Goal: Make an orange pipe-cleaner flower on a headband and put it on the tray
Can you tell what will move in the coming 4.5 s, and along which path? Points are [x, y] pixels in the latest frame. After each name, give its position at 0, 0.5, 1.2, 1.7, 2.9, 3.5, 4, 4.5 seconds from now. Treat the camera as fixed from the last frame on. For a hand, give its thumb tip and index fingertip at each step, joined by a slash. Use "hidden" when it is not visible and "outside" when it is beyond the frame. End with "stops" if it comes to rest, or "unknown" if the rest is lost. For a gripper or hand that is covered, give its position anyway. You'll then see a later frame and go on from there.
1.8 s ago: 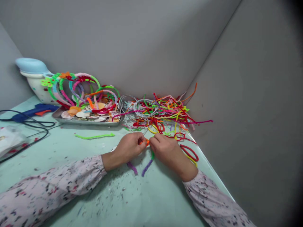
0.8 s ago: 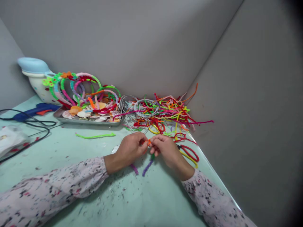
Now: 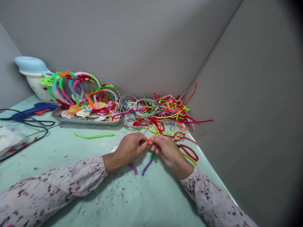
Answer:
orange pipe-cleaner flower: [149, 142] [148, 147] [146, 154] [147, 147] [148, 148] [147, 147] [149, 140] [150, 143]
left hand: [147, 143]/[149, 145] [145, 145]/[146, 146] [143, 151]/[145, 154] [145, 148]/[146, 149] [146, 145]/[147, 147] [146, 148]/[147, 150] [147, 137]/[147, 139] [150, 138]/[149, 139]
right hand: [153, 139]/[151, 142] [157, 144]/[148, 141] [153, 149]/[148, 151] [153, 146]/[152, 150] [155, 144]/[151, 144] [153, 145]/[151, 149] [152, 139]/[150, 139] [153, 139]/[152, 142]

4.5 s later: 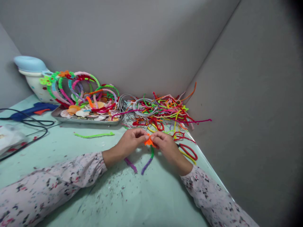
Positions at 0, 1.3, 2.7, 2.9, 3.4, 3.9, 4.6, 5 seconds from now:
orange pipe-cleaner flower: [150, 142] [147, 134] [150, 138] [150, 138] [150, 137] stops
right hand: [152, 138]/[151, 141] [148, 146]/[142, 143] [153, 135]/[151, 136] [153, 135]/[151, 136] [153, 134]/[151, 136] [152, 137]/[150, 136] [150, 136]/[150, 140] [151, 137]/[150, 140]

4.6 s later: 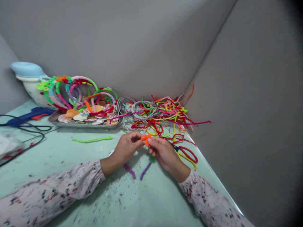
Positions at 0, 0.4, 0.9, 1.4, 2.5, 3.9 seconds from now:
orange pipe-cleaner flower: [146, 139] [147, 140] [145, 137] [148, 145] [150, 154] [148, 139]
left hand: [146, 141]/[147, 140] [145, 141]/[148, 140] [145, 141]/[146, 139] [148, 147]/[149, 147] [148, 154]/[150, 154] [147, 142]/[147, 139]
right hand: [148, 140]/[148, 144] [149, 141]/[148, 144] [152, 138]/[150, 138] [151, 139]/[150, 142] [149, 146]/[147, 149] [151, 143]/[150, 130]

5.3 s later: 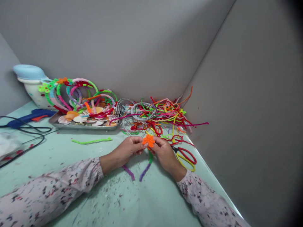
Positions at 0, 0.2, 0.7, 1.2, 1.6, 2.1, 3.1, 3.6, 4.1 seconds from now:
left hand: [149, 145]/[148, 146] [150, 147]/[147, 145] [147, 140]/[145, 141] [148, 140]/[145, 140] [150, 143]/[147, 141] [151, 144]/[149, 138] [150, 147]/[149, 141] [149, 146]/[147, 136] [148, 144]/[146, 141]

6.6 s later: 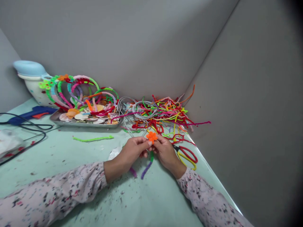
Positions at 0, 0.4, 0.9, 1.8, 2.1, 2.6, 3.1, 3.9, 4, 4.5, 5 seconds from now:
orange pipe-cleaner flower: [152, 137] [152, 138] [147, 145] [148, 148] [147, 149] [147, 147] stops
left hand: [153, 142]/[151, 149] [150, 136]/[149, 139] [153, 143]/[153, 144] [152, 143]/[151, 145] [152, 143]/[152, 146] [151, 143]/[151, 145] [151, 141]/[151, 144] [152, 140]/[150, 144] stops
right hand: [152, 140]/[149, 142] [151, 141]/[150, 143] [148, 147]/[147, 149] [150, 150]/[148, 150] [149, 151]/[145, 149] [148, 150]/[144, 148] [147, 147]/[143, 147] [146, 146]/[143, 151] [146, 144]/[143, 149] [148, 146]/[145, 149] [148, 147]/[144, 150]

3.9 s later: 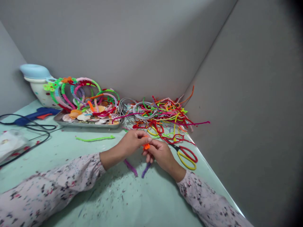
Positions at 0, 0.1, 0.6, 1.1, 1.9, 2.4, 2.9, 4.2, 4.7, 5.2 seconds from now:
orange pipe-cleaner flower: [146, 145] [147, 145] [148, 144] [147, 145] [152, 138] [151, 140] [151, 141] [151, 139] stops
left hand: [153, 139]/[150, 143] [153, 138]/[150, 142] [153, 138]/[150, 141] [152, 137]/[150, 141] [150, 137]/[150, 135] [144, 140]/[151, 142] [145, 141]/[153, 144] [148, 143]/[147, 146] [148, 143]/[148, 145] [147, 138]/[148, 136]
right hand: [146, 145]/[144, 149] [146, 143]/[144, 148] [148, 144]/[145, 148] [148, 146]/[145, 149] [150, 141]/[147, 142] [150, 143]/[147, 144] [150, 144]/[147, 147] [151, 142]/[149, 144] stops

